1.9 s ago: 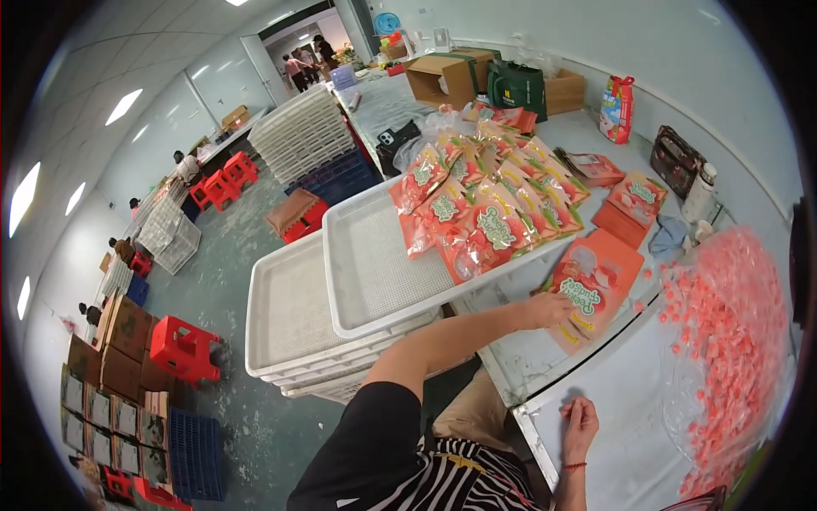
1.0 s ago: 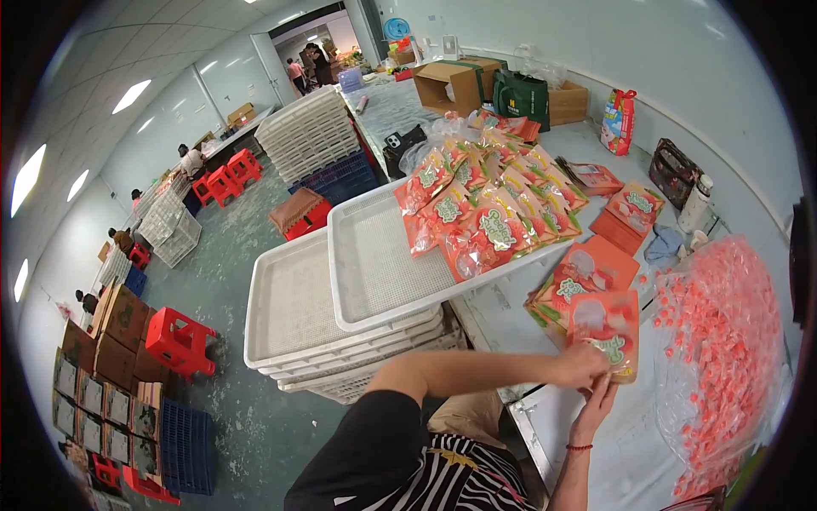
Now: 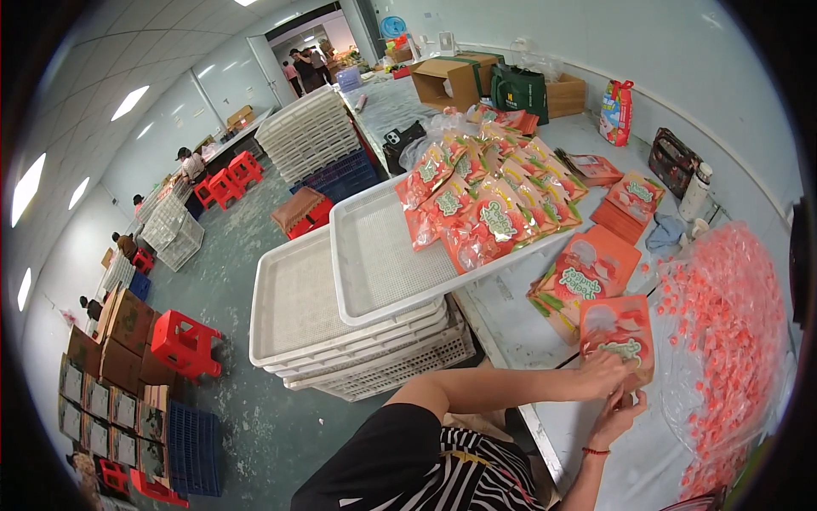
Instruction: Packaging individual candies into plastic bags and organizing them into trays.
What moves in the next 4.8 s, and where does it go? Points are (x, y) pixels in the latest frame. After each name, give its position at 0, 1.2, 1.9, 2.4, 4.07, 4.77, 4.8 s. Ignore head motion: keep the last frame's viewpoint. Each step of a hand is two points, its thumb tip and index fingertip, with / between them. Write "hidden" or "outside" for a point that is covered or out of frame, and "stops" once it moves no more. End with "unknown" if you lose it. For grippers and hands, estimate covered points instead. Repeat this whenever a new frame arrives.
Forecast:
orange Peeled Fudge pouch: (617, 339) (603, 384) (569, 379) (561, 374) (540, 376) (521, 357) (521, 355)
handful of wrapped red candies: hidden hidden hidden hidden (652, 365) (628, 389) (628, 389)
left hand: (617, 379)/(629, 363) (588, 463)/(646, 423) (565, 451)/(627, 423) (580, 433)/(616, 405) (555, 403)/(582, 350) (529, 377)/(540, 319) (529, 377)/(540, 319)
right hand: (621, 392)/(635, 392) (635, 414)/(628, 389) (604, 419)/(606, 391) (584, 419)/(572, 421) (622, 370)/(644, 358) (663, 387)/(663, 379) (653, 385)/(659, 376)

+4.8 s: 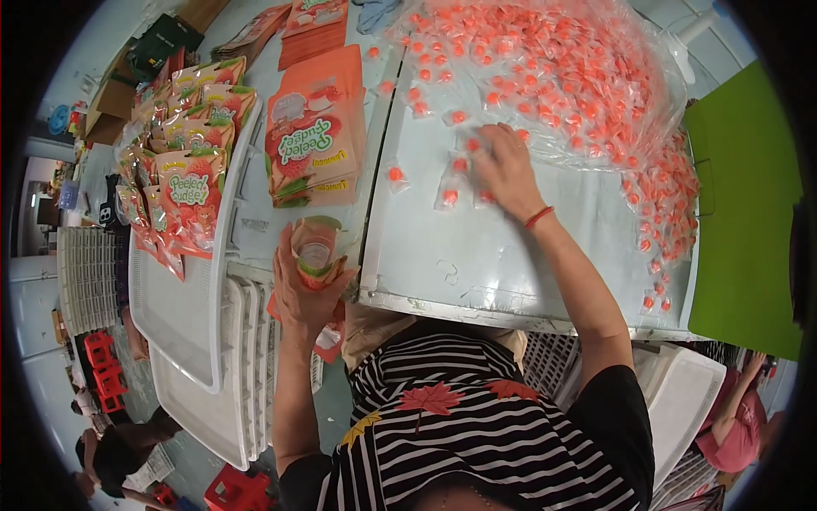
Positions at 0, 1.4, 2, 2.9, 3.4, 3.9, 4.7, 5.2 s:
orange Peeled Fudge pouch: (314, 271) (294, 271) (305, 274) (311, 261) (321, 257) (315, 260) stops
handful of wrapped red candies: (467, 175) (407, 219) (407, 219) (407, 230) (418, 208) stops
left hand: (350, 273)/(290, 225) (326, 273)/(264, 233) (331, 277)/(272, 235) (337, 268)/(279, 223) (345, 265)/(292, 216) (339, 269)/(286, 220) (338, 270)/(284, 222) (347, 272)/(289, 224)
right hand: (493, 147)/(492, 131) (415, 112)/(414, 96) (412, 96)/(400, 105) (395, 190)/(383, 175) (481, 103)/(484, 88) (545, 105)/(545, 97) (443, 105)/(444, 91) (525, 124)/(527, 110)

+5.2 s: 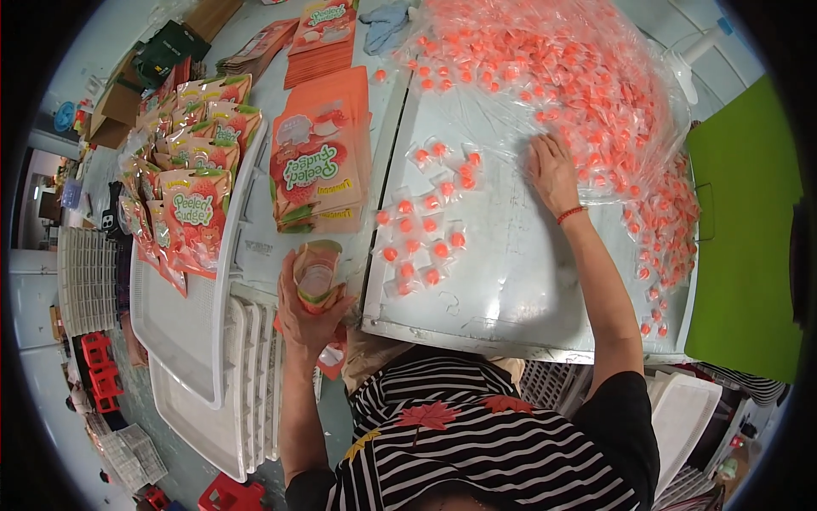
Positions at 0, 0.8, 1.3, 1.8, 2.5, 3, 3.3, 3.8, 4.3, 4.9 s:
orange Peeled Fudge pouch: (317, 289) (313, 288) (323, 294) (334, 277) (340, 265) (341, 269) (367, 260) (370, 241) (282, 254) (336, 266)
handful of wrapped red candies: (421, 240) (421, 240) (416, 242) (412, 243) (407, 241) (395, 234) hidden hidden hidden hidden
handful of wrapped red candies: hidden hidden hidden hidden (412, 293) (412, 293) (412, 293) (412, 293) (425, 253) (395, 224)
left hand: (349, 299)/(292, 253) (348, 300)/(290, 251) (358, 301)/(299, 252) (394, 283)/(356, 228) (396, 268)/(358, 208) (407, 268)/(381, 212) (422, 253)/(365, 191) (422, 234)/(332, 171) (331, 257)/(220, 236) (396, 262)/(344, 216)
right hand: (527, 151)/(529, 137) (462, 188)/(463, 166) (464, 216)/(461, 172) (434, 233)/(433, 220) (433, 234)/(437, 230) (395, 239)/(407, 239) (373, 197)/(380, 212) (356, 177)/(358, 166) (396, 276)/(394, 245) (406, 209)/(414, 212)

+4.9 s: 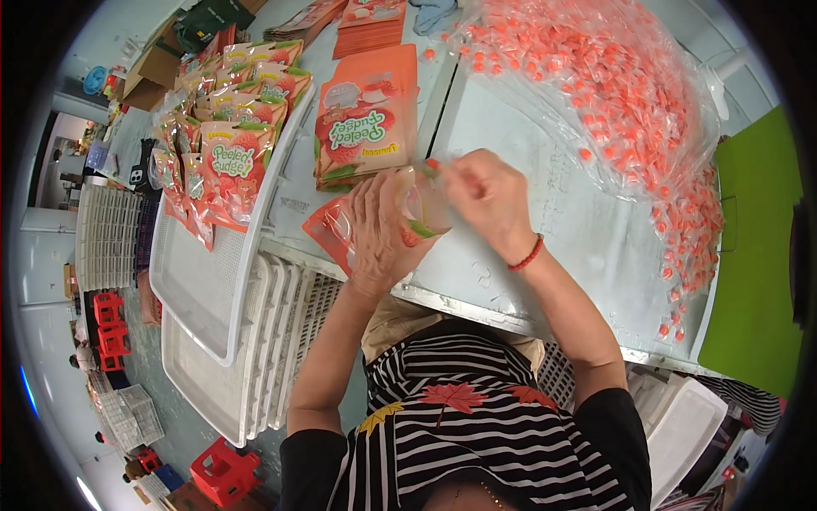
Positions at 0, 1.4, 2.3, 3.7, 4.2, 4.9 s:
orange Peeled Fudge pouch: (377, 222) (345, 210) (414, 203) (410, 198) (444, 215) (485, 181)
handful of wrapped red candies: hidden (438, 176) (462, 169) (429, 165) (429, 168) hidden
left hand: (435, 228)/(393, 173) (397, 220)/(300, 175) (469, 211)/(415, 155) (459, 204)/(404, 154) (455, 215)/(383, 138) (407, 184)/(404, 169)
right hand: (453, 173)/(460, 178) (428, 193)/(433, 176) (479, 143)/(472, 138) (430, 217)/(431, 190) (469, 211)/(453, 197) (528, 186)/(510, 168)

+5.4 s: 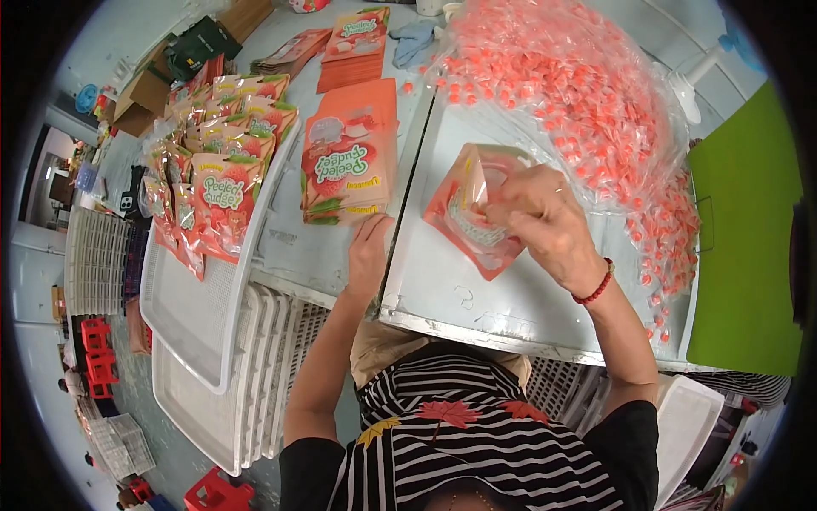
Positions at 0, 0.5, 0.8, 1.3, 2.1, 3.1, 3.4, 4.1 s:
orange Peeled Fudge pouch: (479, 208) (480, 245) (474, 244) (450, 247) (397, 261) (367, 288) (308, 302) (272, 309)
left hand: (381, 232)/(386, 218) (488, 177)/(506, 157) (423, 171)/(431, 140) (430, 202)/(442, 203) (376, 213)/(391, 207) (379, 240)/(381, 234) (313, 252)/(316, 242) (271, 264)/(276, 254)
right hand: (510, 228)/(498, 211) (488, 269)/(473, 248) (493, 268)/(481, 249) (481, 280)/(480, 230) (455, 239)/(469, 222) (426, 250)/(441, 242) (384, 264)/(393, 255) (352, 288)/(355, 266)

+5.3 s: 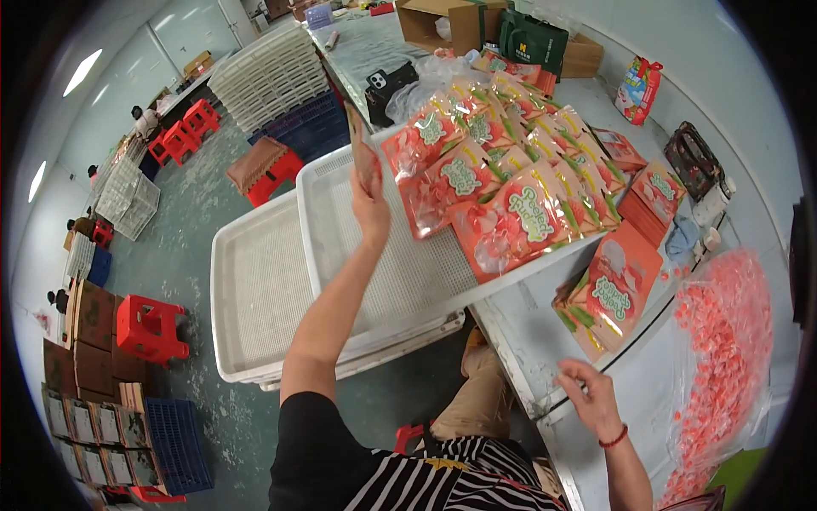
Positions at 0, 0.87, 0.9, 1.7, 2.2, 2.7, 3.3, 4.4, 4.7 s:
orange Peeled Fudge pouch: (359, 151) (394, 125) (413, 127) (462, 156) (471, 152) stops
left hand: (376, 174)/(363, 163) (397, 141)/(397, 140) (396, 135)/(401, 141) (475, 190)/(467, 163) (635, 432)/(657, 414) (677, 411)/(692, 389) (665, 410)/(682, 394) (640, 362)/(647, 323) (676, 419)/(685, 380)
right hand: (562, 381)/(564, 364) (566, 399)/(567, 393) (565, 400)/(567, 395) (700, 391)/(711, 388) (714, 402)/(732, 399) (720, 394)/(733, 393) (706, 406)/(727, 386) (710, 359)/(719, 347) (707, 399)/(720, 383)

